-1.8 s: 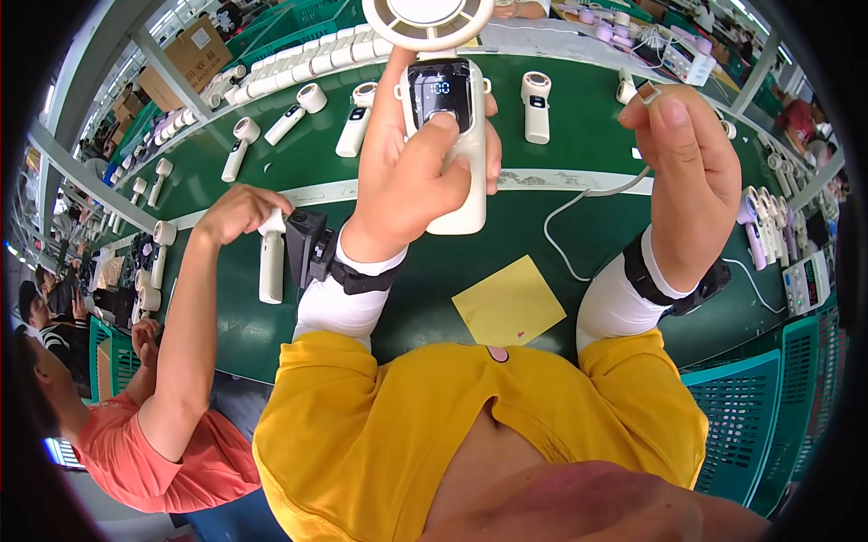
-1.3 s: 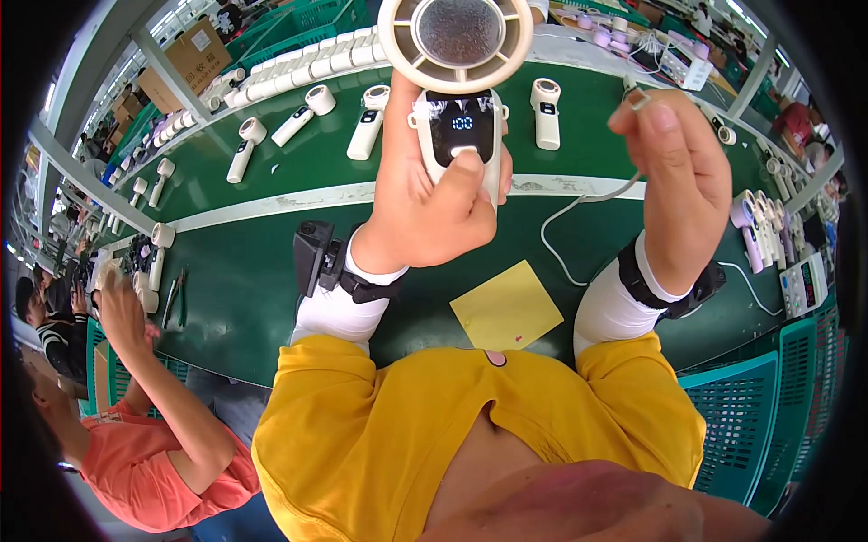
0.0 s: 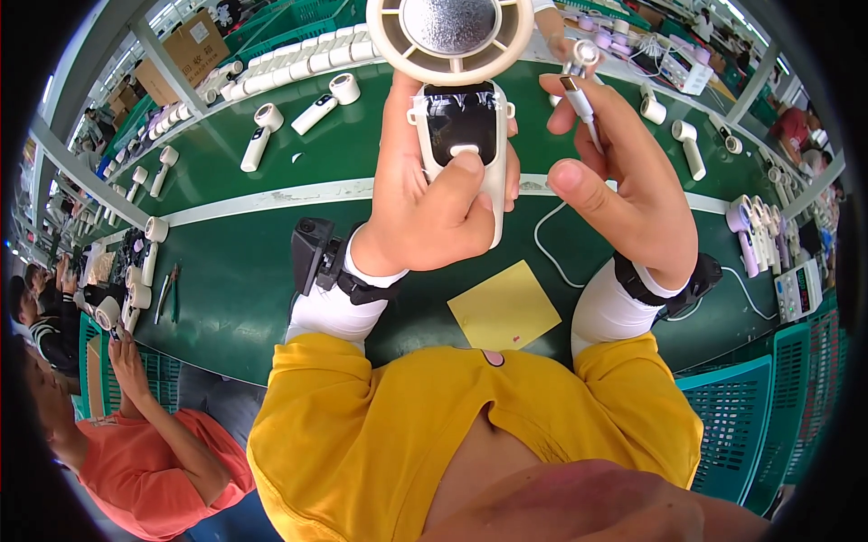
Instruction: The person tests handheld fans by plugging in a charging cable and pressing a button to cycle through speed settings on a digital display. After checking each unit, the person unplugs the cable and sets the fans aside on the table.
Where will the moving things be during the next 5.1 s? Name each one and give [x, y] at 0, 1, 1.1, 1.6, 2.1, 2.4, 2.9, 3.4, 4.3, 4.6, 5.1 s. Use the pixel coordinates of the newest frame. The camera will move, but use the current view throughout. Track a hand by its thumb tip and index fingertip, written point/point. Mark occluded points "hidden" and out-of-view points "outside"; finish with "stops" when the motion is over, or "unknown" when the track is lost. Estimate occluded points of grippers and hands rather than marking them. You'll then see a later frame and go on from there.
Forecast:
cream handheld fan: [458, 115] [455, 111] [451, 108] [452, 105] [486, 137] [486, 106] [484, 123] [470, 126] [479, 130] [465, 126] [439, 100]
white charging cable: [559, 209] [554, 207] [554, 207] [553, 204] [548, 245] [537, 215] [561, 202] [560, 203] [568, 200] [559, 198] [599, 191]
left hand: [471, 173]/[434, 45] [464, 175]/[430, 46] [462, 171]/[428, 44] [465, 162]/[430, 43] [470, 190]/[472, 74] [485, 163]/[478, 60] [487, 180]/[461, 54] [474, 182]/[441, 57] [484, 190]/[454, 66] [469, 184]/[434, 61] [454, 150]/[422, 34]

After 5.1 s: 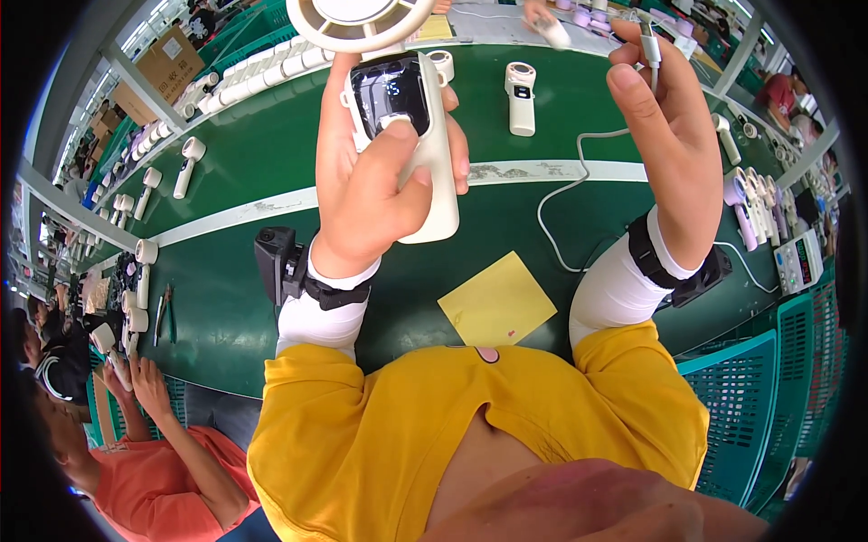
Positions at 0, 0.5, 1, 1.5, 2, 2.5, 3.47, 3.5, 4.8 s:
cream handheld fan: [392, 98] [438, 102] [448, 104] [398, 93] [371, 89] [352, 91] [325, 89] [320, 89] [351, 93]
white charging cable: [580, 180] [586, 183] [582, 180] [589, 184] [583, 186] [577, 187] hidden hidden [470, 240]
cream handheld fan: [438, 68] [438, 68] [438, 68] [438, 68] [438, 68] [438, 68] [511, 69] [510, 69] [526, 77]
left hand: [413, 150]/[369, 30] [454, 158]/[410, 34] [464, 165]/[423, 40] [427, 147]/[370, 31] [404, 142]/[345, 27] [385, 147]/[321, 28] [357, 136]/[296, 38] [354, 136]/[294, 40] [374, 148]/[322, 35]
right hand: [625, 68]/[617, 31] [631, 73]/[623, 36] [616, 85]/[615, 40] [635, 84]/[629, 43] [625, 83]/[629, 43] [613, 80]/[616, 40] [481, 85]/[499, 90] [482, 85]/[499, 90] [526, 103]/[483, 65]

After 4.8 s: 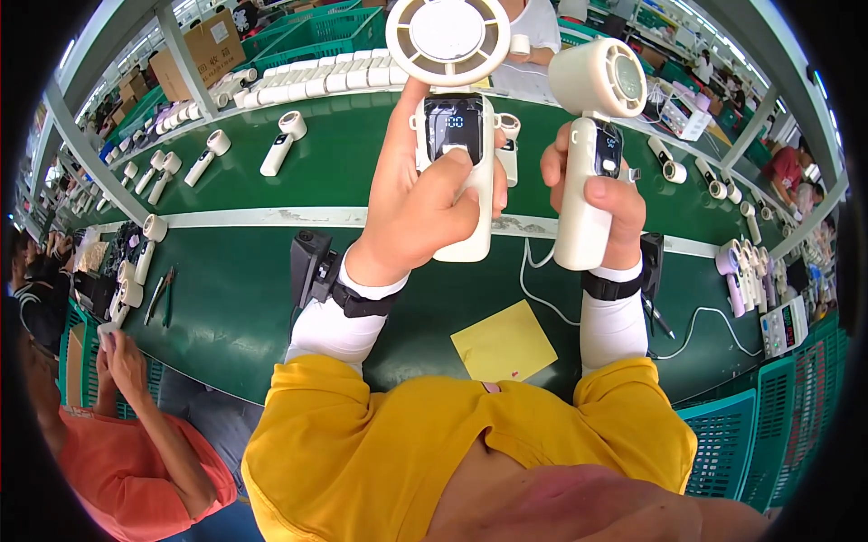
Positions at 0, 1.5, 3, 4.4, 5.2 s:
cream handheld fan: [454, 129] [460, 155] [461, 159] [461, 163] [464, 165]
white charging cable: [525, 278] [530, 295] [522, 301] hidden [512, 296]
cream handheld fan: [597, 152] [594, 155] [556, 163] hidden [564, 165]
left hand: [468, 183]/[435, 68] [467, 204]/[446, 92] [462, 215]/[446, 101] [464, 223]/[442, 111] [459, 229]/[448, 115]
right hand: [596, 173]/[555, 132] [594, 164]/[571, 124] [542, 193]/[523, 135] unknown

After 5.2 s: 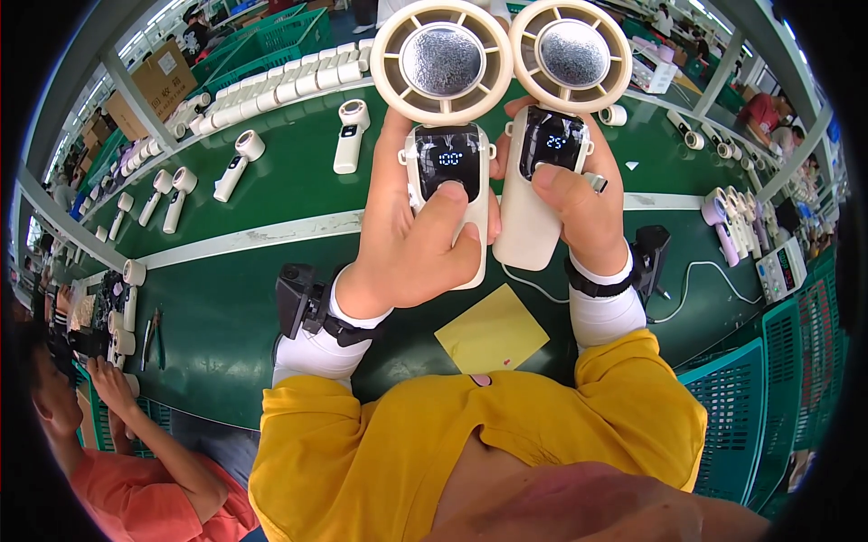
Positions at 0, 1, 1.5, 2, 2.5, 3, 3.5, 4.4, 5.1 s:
cream handheld fan: [448, 154] [430, 152] [310, 249] [383, 239] [390, 245] [382, 245] [373, 314] stops
white charging cable: [529, 283] [524, 283] [502, 272] [477, 277] [481, 286] [491, 276] [510, 223] [490, 268] [484, 282]
cream handheld fan: [553, 140] [519, 145] [444, 184] [431, 229] [427, 241] [422, 245] [412, 312] stops
cream handheld fan: [237, 165] [237, 165] [237, 165] [237, 165] [237, 165] [237, 165] [306, 142] [372, 145] [363, 164]
cream handheld fan: [350, 135] [350, 135] [350, 135] [350, 135] [350, 135] [350, 135] [430, 126] [482, 119] [481, 135]
left hand: [463, 222]/[433, 103] [451, 219]/[439, 103] [412, 216]/[397, 151] [403, 258]/[388, 219] [410, 257]/[394, 233] [397, 237]/[384, 227] [302, 149]/[293, 155] [409, 176]/[389, 118] [405, 205]/[384, 128]
right hand: [537, 176]/[517, 104] [530, 184]/[515, 106] [470, 187]/[456, 161] [442, 232]/[439, 229] [435, 248]/[444, 253] [447, 246]/[451, 233] [444, 134]/[457, 137] [500, 133]/[466, 123] [513, 143]/[473, 129]

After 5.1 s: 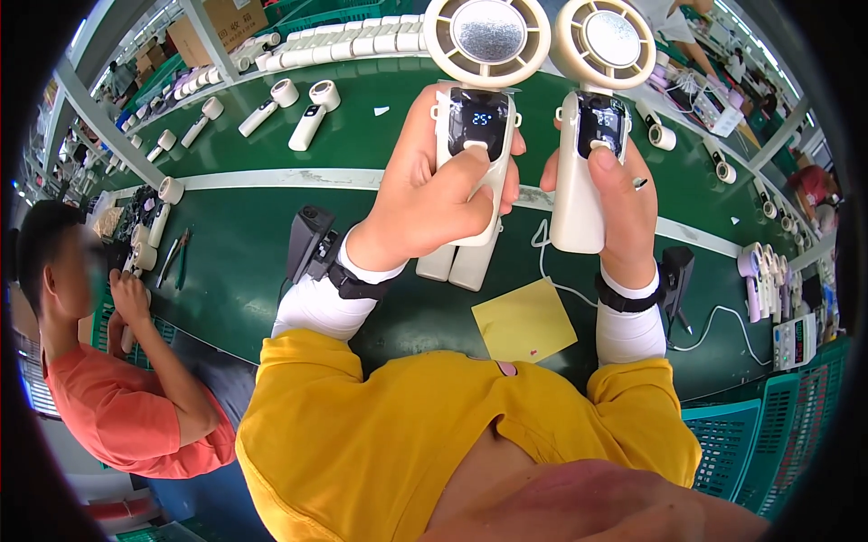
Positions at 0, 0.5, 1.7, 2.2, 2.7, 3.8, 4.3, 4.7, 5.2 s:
white charging cable: [542, 264] hidden [560, 284] [558, 284] [555, 282] [542, 283] [539, 281] stops
cream handheld fan: [477, 122] [475, 124] [492, 138] [483, 139] [475, 134] [458, 133] [452, 130] stops
cream handheld fan: [595, 127] hidden [572, 146] [571, 145] [564, 142] [555, 139] [550, 140] [543, 140] [543, 140]
left hand: [489, 173]/[485, 98] [488, 179]/[485, 101] [483, 195]/[495, 110] [477, 199]/[492, 114] [472, 194]/[485, 112] [472, 194]/[480, 112] [465, 193]/[476, 111] stops

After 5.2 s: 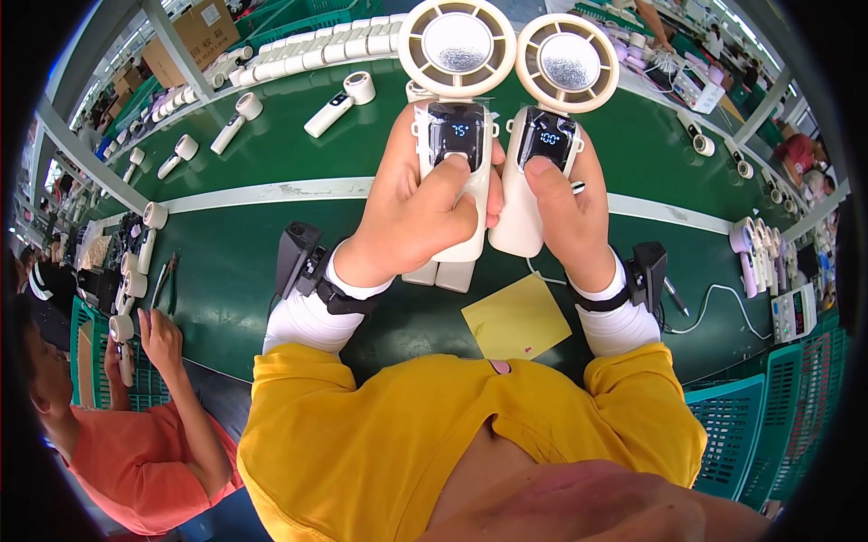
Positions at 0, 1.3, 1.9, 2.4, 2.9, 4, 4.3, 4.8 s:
white charging cable: [542, 278] [506, 275] [537, 274] [571, 244] [582, 220] [601, 244] [597, 230] hidden
cream handheld fan: [456, 133] [382, 217] [395, 228] stops
cream handheld fan: [545, 140] [516, 198] [506, 213] [502, 204] [527, 219] [530, 235] [502, 249] [502, 249]
cream handheld fan: [339, 104] [339, 104] [339, 104] [339, 104] [339, 104] [339, 104] [339, 104] [462, 97]
cream handheld fan: [416, 93] [416, 93] [416, 93] [416, 93] [416, 93] [416, 93] [416, 93] [555, 105]
left hand: [467, 192]/[472, 112] [395, 216]/[384, 214] [471, 256]/[468, 231] [519, 285]/[522, 260] [531, 295]/[536, 289] [532, 279]/[518, 256] [439, 101]/[421, 99] [455, 120]/[441, 113]
right hand: [531, 162]/[528, 134] [519, 189]/[507, 200] [511, 208]/[514, 226] [594, 166]/[614, 170] [571, 121]/[581, 136] [557, 188]/[558, 205] [547, 128]/[556, 140] [524, 131]/[527, 139]

